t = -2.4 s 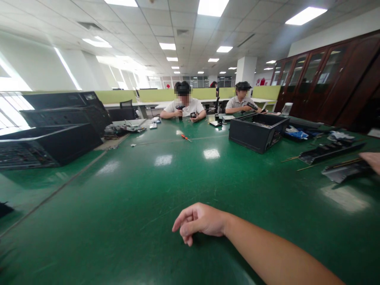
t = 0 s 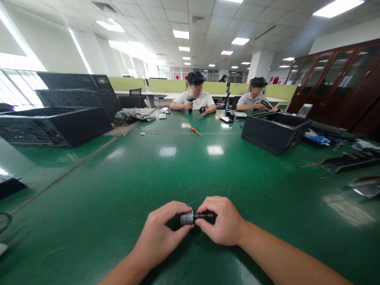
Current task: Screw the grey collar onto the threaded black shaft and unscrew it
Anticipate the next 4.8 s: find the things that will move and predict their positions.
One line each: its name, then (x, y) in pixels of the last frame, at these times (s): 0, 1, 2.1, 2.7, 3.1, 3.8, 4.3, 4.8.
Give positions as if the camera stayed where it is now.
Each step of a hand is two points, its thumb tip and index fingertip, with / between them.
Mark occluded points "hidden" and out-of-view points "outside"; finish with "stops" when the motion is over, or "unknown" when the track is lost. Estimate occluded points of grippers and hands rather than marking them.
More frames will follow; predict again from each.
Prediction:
left hand: (189, 221)/(191, 214) (188, 219)/(191, 212) (188, 219)/(190, 211) (187, 218)/(189, 210) (187, 218)/(189, 210) (186, 216)/(188, 208) stops

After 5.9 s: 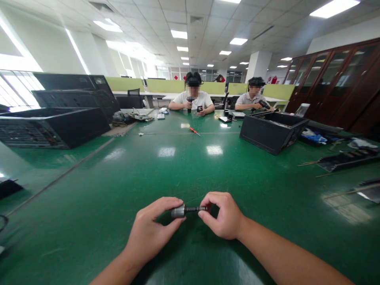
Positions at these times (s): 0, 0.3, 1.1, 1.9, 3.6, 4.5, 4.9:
black shaft with grey collar: (182, 211) (181, 211) (179, 209) (178, 209) outside hidden hidden
dark coil spring: (202, 208) (203, 208) (206, 207) (207, 206) (196, 247) hidden hidden
left hand: (182, 215)/(182, 206) (181, 215)/(182, 205) (179, 213)/(180, 203) (178, 213)/(179, 202) (171, 281)/(179, 262) unknown
right hand: (201, 214)/(203, 214) (202, 214)/(203, 214) (203, 212)/(204, 214) (204, 210)/(206, 212) (197, 258)/(191, 245) (197, 242)/(181, 233) (196, 243)/(181, 234)

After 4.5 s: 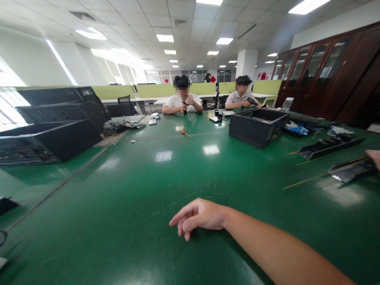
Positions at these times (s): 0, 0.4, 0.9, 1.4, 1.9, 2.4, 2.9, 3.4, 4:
right hand: (181, 233)/(170, 228) (181, 233)/(170, 229) (180, 236)/(170, 229) (196, 202)/(192, 191) (191, 215)/(186, 206) (189, 212)/(186, 208) stops

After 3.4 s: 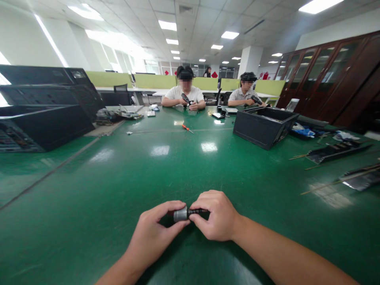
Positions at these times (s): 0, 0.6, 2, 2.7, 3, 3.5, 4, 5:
black shaft with grey collar: (183, 215) (183, 214) (180, 210) (179, 209) (179, 211) (177, 208) (177, 208) (176, 205)
dark coil spring: (195, 211) (195, 211) (195, 206) (195, 205) (196, 207) (196, 203) (197, 204) (199, 202)
left hand: (185, 220)/(184, 208) (183, 219)/(183, 207) (182, 215)/(181, 204) (182, 214)/(179, 204) (181, 216)/(179, 205) (180, 214)/(178, 203) (180, 214)/(178, 202) (178, 210)/(175, 200)
right hand: (192, 218)/(190, 216) (191, 217)/(190, 216) (194, 211)/(193, 210) (195, 210)/(193, 210) (195, 211)/(193, 212) (194, 208)/(193, 209) stops

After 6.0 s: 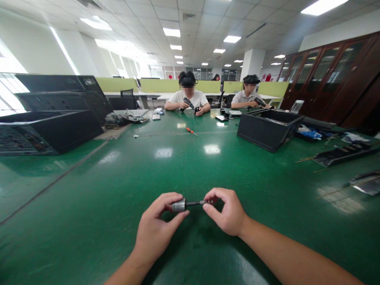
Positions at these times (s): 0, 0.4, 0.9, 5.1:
black shaft with grey collar: (182, 205) (183, 205) (181, 204) (165, 222)
left hand: (185, 211)/(181, 200) (185, 210)/(182, 200) (184, 210)/(181, 199) (171, 233)/(167, 215)
right hand: (205, 206)/(205, 206) (206, 206)/(206, 207) (206, 206)/(206, 207) (207, 219)/(202, 204)

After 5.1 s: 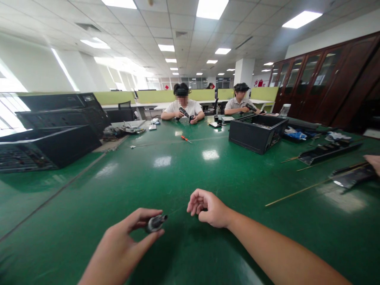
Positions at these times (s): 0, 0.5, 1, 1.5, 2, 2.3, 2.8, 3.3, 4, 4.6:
black shaft with grey collar: (156, 223) (181, 218) (181, 219) (181, 219) (181, 219) (181, 220) (181, 219) (180, 218) stops
left hand: (161, 232)/(158, 218) (182, 224)/(183, 207) (184, 223)/(183, 213) (184, 222)/(184, 213) (184, 223)/(184, 213) (183, 222)/(184, 213) (183, 222)/(184, 213) (183, 221)/(182, 212) stops
right hand: (197, 220)/(192, 207) (195, 223)/(187, 203) (193, 222)/(190, 211) (190, 225)/(189, 221) (188, 222)/(188, 221) (189, 221)/(189, 221) (189, 221)/(190, 221) (190, 220)/(190, 219) (187, 216)/(189, 218) (188, 217)/(190, 218)

